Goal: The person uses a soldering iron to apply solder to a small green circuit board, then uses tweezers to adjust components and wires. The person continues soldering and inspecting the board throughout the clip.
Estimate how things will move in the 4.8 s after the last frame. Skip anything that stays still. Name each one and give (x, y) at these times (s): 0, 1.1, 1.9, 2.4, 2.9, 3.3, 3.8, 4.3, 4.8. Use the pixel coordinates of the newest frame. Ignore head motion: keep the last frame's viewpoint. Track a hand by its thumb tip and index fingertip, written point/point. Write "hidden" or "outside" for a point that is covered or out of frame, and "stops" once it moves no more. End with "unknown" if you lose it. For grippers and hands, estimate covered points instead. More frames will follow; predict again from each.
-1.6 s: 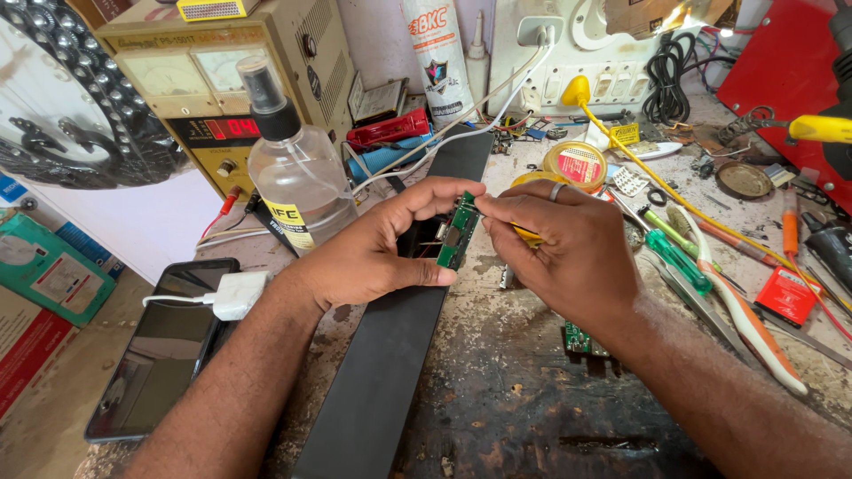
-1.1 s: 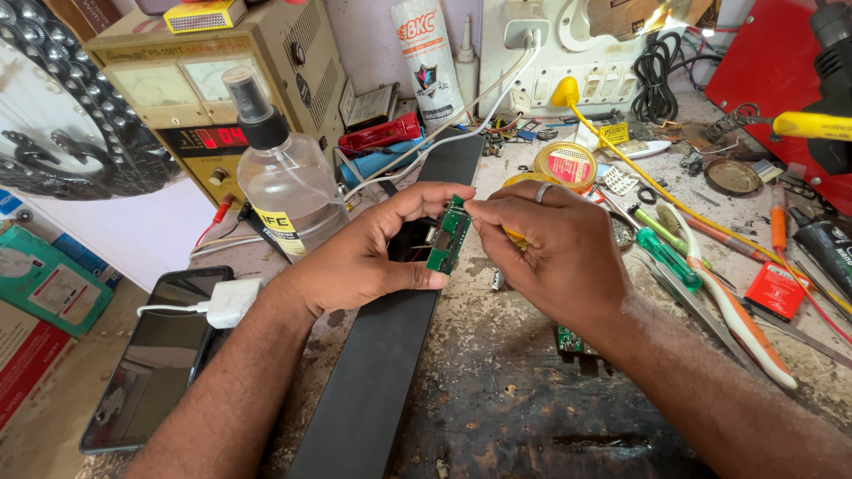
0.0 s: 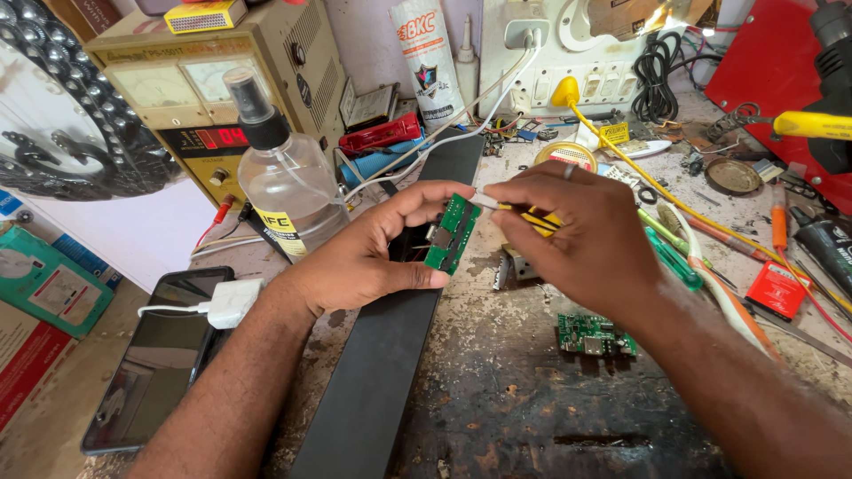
metal tweezers: (524, 216) (508, 234) (507, 236) (507, 237) (510, 233) (522, 235) (560, 189) (528, 205) (525, 205)
left hand: (450, 284)/(473, 198) (448, 285)/(470, 197) (446, 280)/(471, 197) (446, 286)/(471, 199) (446, 286)/(473, 197) (449, 293)/(473, 202) (449, 293)/(471, 207) (444, 294)/(464, 204) (444, 293)/(457, 206)
right hand: (502, 218)/(494, 191) (479, 231)/(473, 208) (478, 235)/(471, 210) (479, 234)/(472, 212) (480, 231)/(476, 212) (487, 232)/(483, 214) (516, 193)/(504, 166) (483, 221)/(475, 212) (483, 222)/(475, 213)

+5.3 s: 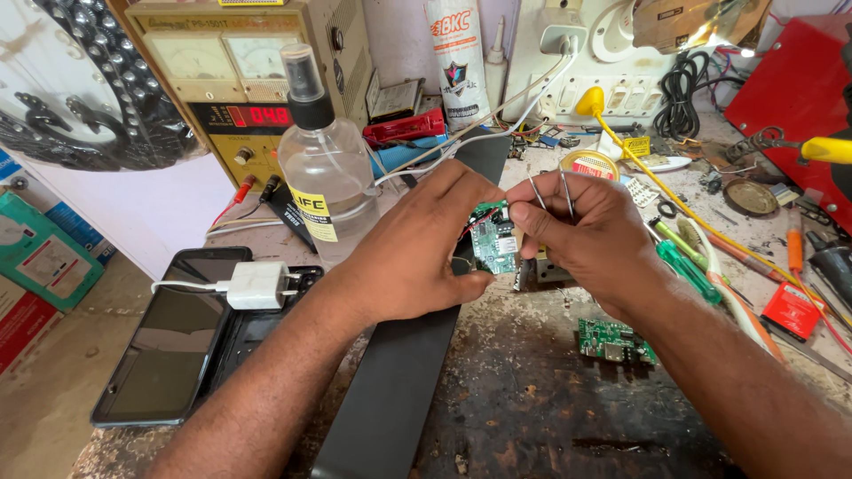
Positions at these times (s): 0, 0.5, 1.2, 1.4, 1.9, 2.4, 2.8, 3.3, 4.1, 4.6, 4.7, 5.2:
small green circuit board with wires: (494, 239) (512, 238) (503, 250) (507, 249) (505, 250) (502, 242) (504, 235) (509, 239) (509, 263) (511, 247) stops
metal tweezers: (563, 200) (572, 200) (559, 214) (561, 214) (560, 216) (561, 220) (559, 230) (560, 231) (571, 247) stops
left hand: (483, 280)/(495, 190) (496, 286)/(494, 173) (483, 267)/(502, 208) (485, 258)/(503, 205) (479, 241)/(502, 212) (479, 244)/(498, 186) (477, 228)/(476, 187) (478, 224)/(494, 202) (465, 223)/(476, 216) (494, 294)/(480, 218) (497, 297)/(479, 216) (499, 301)/(480, 215)
right hand: (517, 214)/(509, 203) (531, 208)/(518, 193) (529, 229)/(514, 217) (529, 220)/(513, 212) (530, 221)/(514, 215) (528, 225)/(514, 218) (497, 282)/(506, 200) (508, 278)/(503, 193) (532, 305)/(499, 220) (526, 281)/(511, 212) (527, 282)/(510, 213) (526, 286)/(508, 220)

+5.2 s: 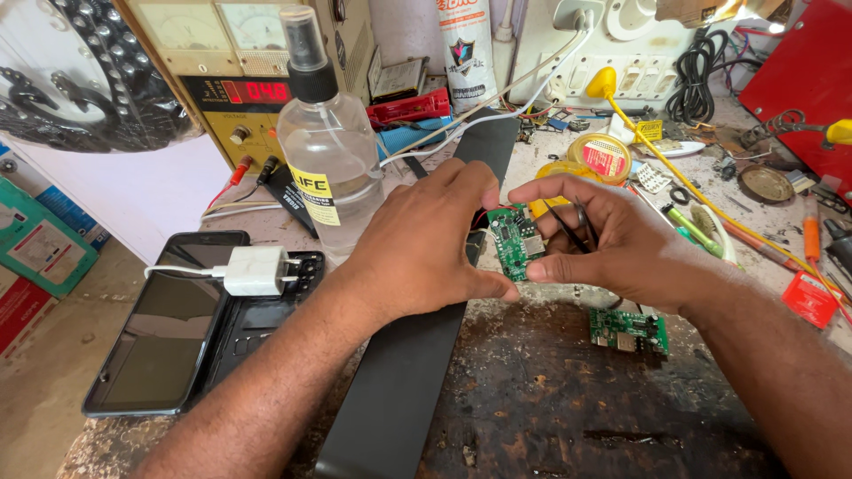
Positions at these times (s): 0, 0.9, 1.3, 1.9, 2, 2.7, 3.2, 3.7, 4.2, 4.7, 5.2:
small green circuit board with wires: (516, 242) (511, 242) (509, 238) (508, 250) (510, 252) (504, 252) (502, 246) (497, 234) (502, 226) (502, 220) (507, 221)
metal tweezers: (583, 242) (590, 237) (589, 222) (589, 234) (592, 235) (599, 233) (594, 241) (598, 235) (589, 241) (588, 254) (598, 253)
left hand: (506, 294)/(487, 203) (500, 288)/(500, 201) (500, 282)/(506, 201) (497, 300)/(517, 206) (496, 302)/(516, 209) (486, 299)/(517, 214) (485, 290)/(514, 213) (482, 262)/(518, 201) (495, 217)/(523, 196) (491, 201)/(525, 194) (494, 216)/(522, 195)
right hand: (534, 278)/(515, 209) (539, 217)/(522, 204) (539, 206)/(523, 194) (529, 210)/(525, 213) (528, 211)/(528, 215) (529, 215)/(532, 219) (526, 209)/(532, 218) (531, 204)/(524, 209) (531, 205)/(526, 218) (530, 205)/(523, 201) (544, 195)/(534, 193)

